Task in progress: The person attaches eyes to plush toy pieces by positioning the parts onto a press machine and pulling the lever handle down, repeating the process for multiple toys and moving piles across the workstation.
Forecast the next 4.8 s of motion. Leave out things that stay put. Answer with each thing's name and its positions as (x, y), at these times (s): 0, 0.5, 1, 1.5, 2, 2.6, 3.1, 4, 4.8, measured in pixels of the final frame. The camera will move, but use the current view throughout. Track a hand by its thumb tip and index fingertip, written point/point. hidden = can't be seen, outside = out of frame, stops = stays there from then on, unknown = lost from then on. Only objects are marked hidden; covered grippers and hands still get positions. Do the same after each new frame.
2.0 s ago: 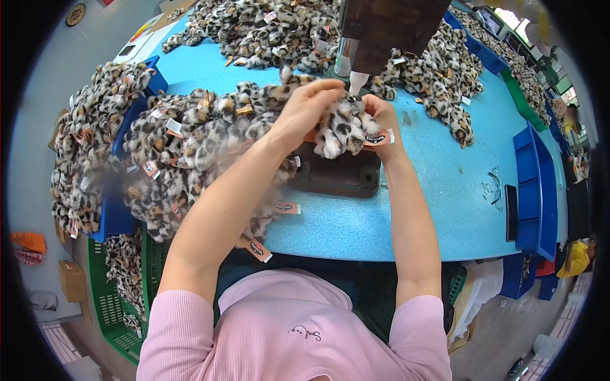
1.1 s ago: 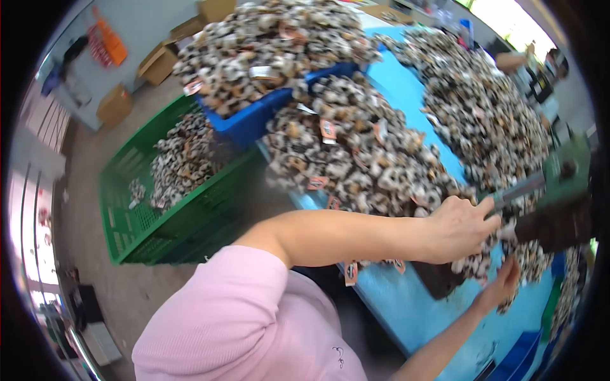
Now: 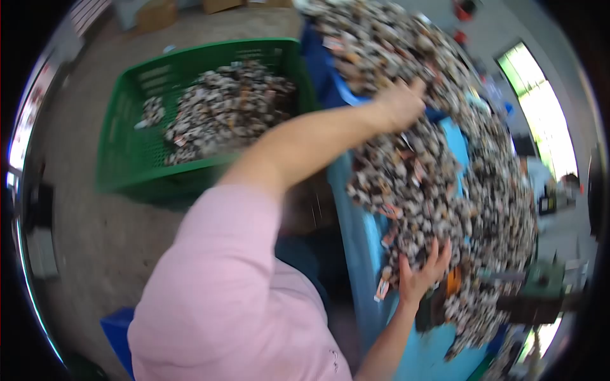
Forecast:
pile of leopard-print plush skins: (410, 205) (412, 200) (423, 212) (419, 172) (434, 191) (449, 209) stops
left hand: (405, 111)/(405, 104) (407, 105)/(427, 105) (428, 202)/(454, 173) (399, 184)/(426, 167) (410, 243)/(425, 244) (479, 296)/(469, 295) (480, 299)/(481, 295) (480, 294)/(480, 290) (477, 301)/(479, 295)
right hand: (406, 256)/(436, 240) (410, 258)/(439, 246) (422, 261)/(463, 250) (416, 198)/(451, 190) (448, 207)/(452, 215) (451, 357)/(449, 358) (482, 310)/(478, 310) (478, 306)/(478, 306) (463, 299)/(466, 295)

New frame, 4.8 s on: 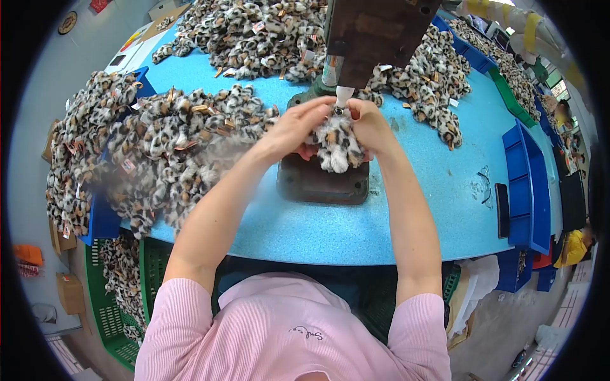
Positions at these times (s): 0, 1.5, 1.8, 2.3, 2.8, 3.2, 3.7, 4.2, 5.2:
leopard-print plush toy skin: (337, 139) (334, 138) (333, 172) (324, 144) (332, 138) (335, 139) (335, 138) (336, 137) (342, 134)
press lever wrapped in white and yellow tape: (529, 30) (529, 30) (529, 30) (529, 30) (529, 30) (529, 30) (529, 30) (480, 155) (528, 32)
left hand: (329, 117)/(332, 103) (309, 104)/(317, 106) (325, 133)/(328, 130) (318, 106)/(328, 108) (321, 114)/(318, 110) (320, 129)/(323, 119) (324, 123)/(324, 124) (315, 125)/(318, 126) (321, 124)/(322, 121)
right hand: (340, 122)/(334, 117) (385, 113)/(381, 110) (357, 160)/(360, 144) (352, 125)/(347, 127) (347, 109)/(345, 105) (355, 109)/(353, 109) (347, 103)/(345, 107) (552, 202)/(556, 205) (354, 106)/(350, 107)

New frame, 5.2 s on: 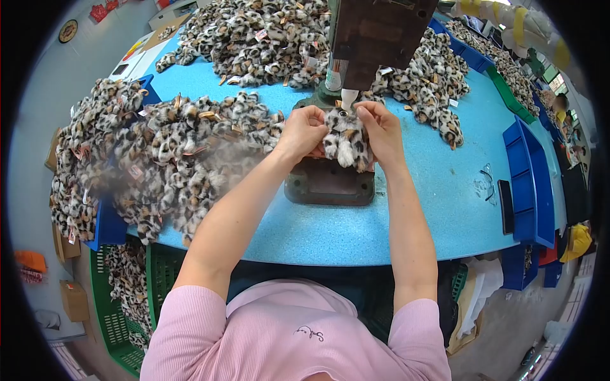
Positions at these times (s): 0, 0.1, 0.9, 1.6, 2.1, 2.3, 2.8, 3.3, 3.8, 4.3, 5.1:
leopard-print plush toy skin: (347, 137) (348, 139) (348, 138) (217, 168) hidden hidden hidden hidden hidden hidden hidden
leopard-print plush toy skin: hidden hidden hidden hidden (383, 120) (360, 167) (337, 179) (338, 142) stops
press lever wrapped in white and yellow tape: (519, 27) (519, 27) (513, 146) (523, 27) stops
left hand: (326, 127)/(327, 124) (326, 128)/(327, 124) (326, 128)/(327, 125) (224, 155)/(232, 133) (351, 162)/(340, 129) (349, 153)/(351, 146) (324, 171)/(309, 165) (321, 118)/(318, 116) (349, 134)/(345, 120) (348, 136)/(343, 122) (313, 114)/(317, 130)
right hand: (358, 109)/(354, 109) (352, 108)/(348, 110) (515, 187)/(514, 164) (391, 91)/(385, 87) (389, 117)/(394, 112) (385, 151)/(378, 151) (353, 164)/(356, 160) (345, 128)/(346, 126) (354, 118)/(354, 115) (357, 104)/(351, 103) (355, 128)/(351, 141)

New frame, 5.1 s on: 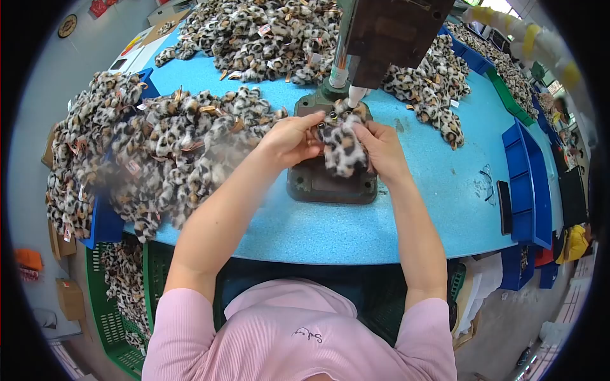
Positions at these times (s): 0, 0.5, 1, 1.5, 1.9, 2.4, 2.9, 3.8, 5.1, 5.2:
leopard-print plush toy skin: (345, 139) (349, 176) (346, 132) (343, 137) (345, 138) (363, 154) (348, 134) (352, 137) (231, 155) (228, 158)
press lever wrapped in white and yellow tape: (534, 42) (534, 42) (534, 42) (534, 42) (534, 31) (546, 55) stops
left hand: (319, 110)/(322, 126) (332, 161)/(327, 157) (331, 113)/(326, 109) (332, 122)/(337, 119) (327, 127)/(333, 131) (347, 150)/(352, 148) (334, 116)/(331, 119) (332, 125)/(330, 126) (234, 146)/(238, 131) (223, 152)/(227, 138)
right hand: (362, 126)/(356, 138) (366, 153)/(363, 159) (358, 116)/(363, 114) (354, 129)/(353, 123) (535, 153)/(525, 140) (438, 130)/(423, 114) (363, 103)/(360, 105) (351, 106)/(344, 106) (420, 102)/(416, 98) (432, 110)/(431, 102)

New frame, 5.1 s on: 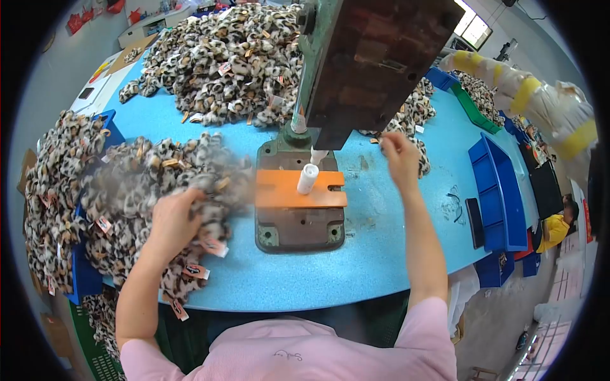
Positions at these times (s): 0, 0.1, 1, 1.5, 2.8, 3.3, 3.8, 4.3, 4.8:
leopard-print plush toy skin: (400, 148) (401, 146) (298, 254) (302, 259) (307, 198) (310, 196) (311, 201) (319, 192) (310, 196)
press lever wrapped in white and yellow tape: (524, 97) (524, 97) (524, 97) (524, 97) (524, 97) (524, 97) (460, 201) (514, 81) (514, 81)
left hand: (200, 211)/(202, 196) (190, 215)/(192, 200) (285, 234)/(289, 230) (290, 250)/(280, 236) (316, 193)/(314, 173) (314, 192)/(312, 178) (305, 183)/(308, 169) (303, 197)/(306, 199) (283, 189)/(288, 186)
right hand: (385, 144)/(381, 140) (397, 144)/(396, 136) (317, 225)/(304, 231) (325, 242)/(324, 234) (322, 170)/(321, 170) (340, 153)/(335, 152) (511, 304)/(491, 292) (357, 168)/(342, 163) (326, 199)/(334, 174)

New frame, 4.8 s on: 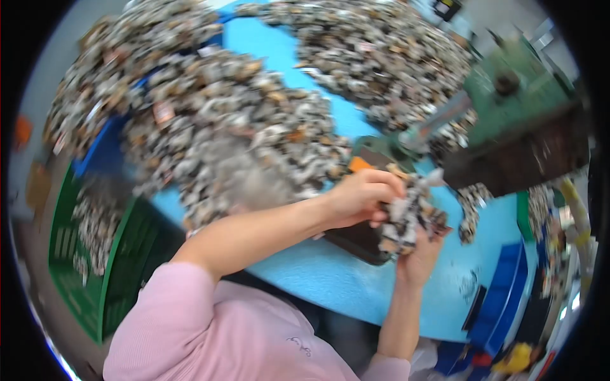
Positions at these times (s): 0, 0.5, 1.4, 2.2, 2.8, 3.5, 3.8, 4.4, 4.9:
leopard-print plush toy skin: (410, 214) (395, 214) (385, 231) (379, 268) (303, 377) (350, 276) (381, 259) (385, 243) (401, 225)
left hand: (395, 195)/(401, 195) (380, 184)/(393, 192) (393, 227)/(400, 193) (391, 268)/(411, 254) (304, 367)/(318, 356) (363, 261)/(361, 262) (391, 245)/(387, 237) (393, 220)/(399, 217) (403, 189)/(411, 197)
right hand: (414, 224)/(430, 206) (406, 230)/(416, 213) (386, 252)/(386, 245) (343, 278)/(343, 279) (297, 264)/(299, 266) (374, 257)/(363, 251) (403, 239)/(398, 247) (404, 230)/(397, 215) (415, 216)/(413, 212)

